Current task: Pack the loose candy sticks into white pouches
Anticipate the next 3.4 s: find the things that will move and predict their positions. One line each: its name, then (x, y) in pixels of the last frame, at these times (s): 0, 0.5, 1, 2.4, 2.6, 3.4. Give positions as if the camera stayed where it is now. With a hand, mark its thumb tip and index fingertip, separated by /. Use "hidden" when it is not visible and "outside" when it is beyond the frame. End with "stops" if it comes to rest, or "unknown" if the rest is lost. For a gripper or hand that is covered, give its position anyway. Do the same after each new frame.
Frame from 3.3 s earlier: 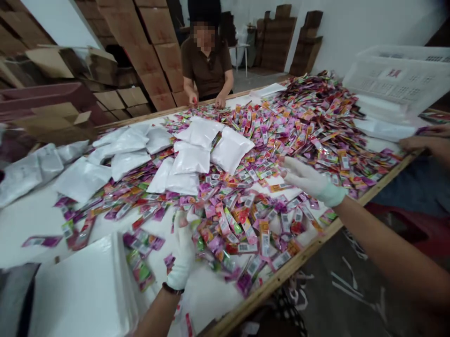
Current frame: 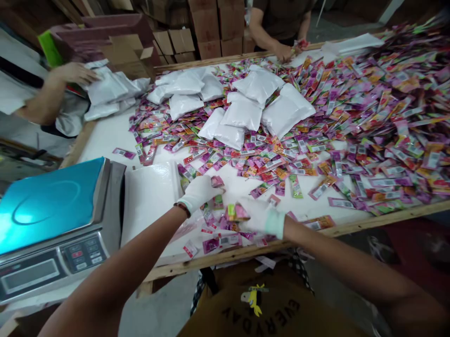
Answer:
bunch of colorful candy sticks: (233, 210) (256, 191) (261, 198) (259, 186) (249, 199) (257, 199)
left hand: (220, 190)/(210, 186) (205, 191)/(211, 189) (218, 207)/(221, 209) (250, 203)/(251, 203) (241, 209)/(245, 206) (230, 178)/(223, 172)
right hand: (238, 222)/(238, 209) (266, 195)/(252, 185) (269, 201)/(256, 192) (265, 189)/(260, 178) (258, 193)/(252, 186) (269, 215)/(258, 210)

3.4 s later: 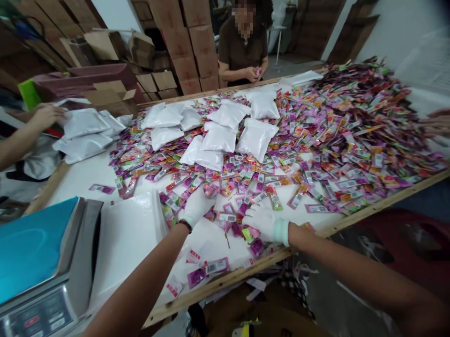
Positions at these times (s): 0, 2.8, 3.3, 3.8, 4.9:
bunch of colorful candy sticks: (243, 217) (216, 240) hidden hidden (242, 225)
white pouch: (127, 243) (127, 243) (136, 249) (202, 207) (203, 198)
right hand: (255, 232)/(244, 229) (207, 241)/(202, 225) unknown

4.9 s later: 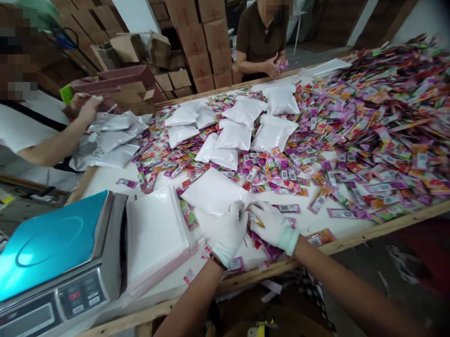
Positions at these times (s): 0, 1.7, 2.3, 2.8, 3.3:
white pouch: (217, 196) (227, 168) (247, 210) (234, 201) (234, 196)
left hand: (244, 213)/(245, 207) (197, 147)/(196, 158) (239, 203)/(243, 193) (265, 211)/(265, 198) (263, 212)/(266, 199)
right hand: (251, 221)/(248, 210) (250, 135)/(265, 129) (286, 221)/(288, 228) (272, 235)/(272, 237) (273, 230)/(270, 232)

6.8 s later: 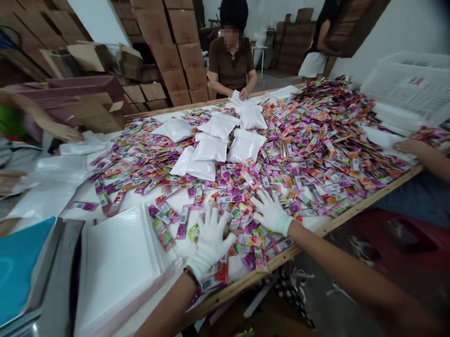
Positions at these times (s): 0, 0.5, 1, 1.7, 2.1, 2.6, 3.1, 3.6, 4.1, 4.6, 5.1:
bunch of colorful candy sticks: hidden hidden hidden hidden (235, 240) (224, 232) (236, 215) (216, 208) (221, 207) (198, 226) (199, 217)
left hand: (229, 231)/(224, 211) (224, 205)/(229, 198) (226, 204)/(227, 202) unknown
right hand: (256, 209)/(254, 195) (266, 182)/(259, 179) (249, 190)/(244, 188) (263, 196)/(259, 193) (272, 247)/(260, 248) (238, 236)/(235, 224) (242, 222)/(238, 214) (230, 215)/(222, 212) (222, 218)/(221, 211) (197, 235)/(201, 228) (208, 225)/(210, 219)

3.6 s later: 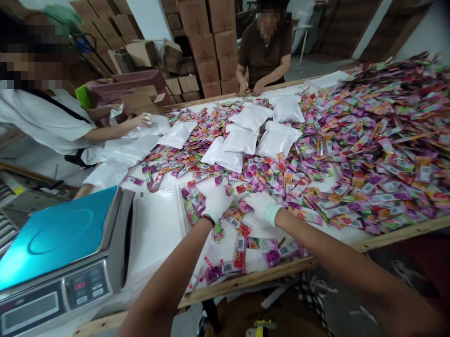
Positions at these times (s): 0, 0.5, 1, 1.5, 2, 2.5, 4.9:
bunch of colorful candy sticks: (240, 198) (246, 198) (222, 212) (223, 204) (228, 211) (244, 219) (253, 236)
left hand: (232, 196)/(227, 196) (223, 181)/(215, 177) (227, 183)/(221, 181) (213, 203)/(210, 201) (209, 220)/(214, 219) (208, 221)/(212, 214) (154, 261)/(157, 249)
right hand: (254, 207)/(245, 203) (246, 208)/(246, 201) (221, 220)/(225, 214) (231, 213)/(233, 208) (233, 217)/(236, 208) (244, 232)/(242, 226) (243, 232)/(242, 233)

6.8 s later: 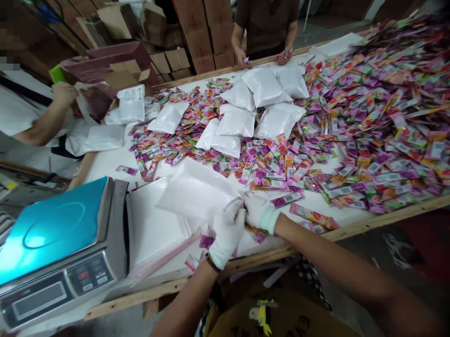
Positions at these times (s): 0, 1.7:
bunch of colorful candy sticks: (240, 202) (233, 132)
white pouch: (198, 193) (231, 167)
left hand: (237, 208)/(241, 201) (213, 141)/(208, 152)
right hand: (240, 208)/(240, 202) (256, 117)/(268, 116)

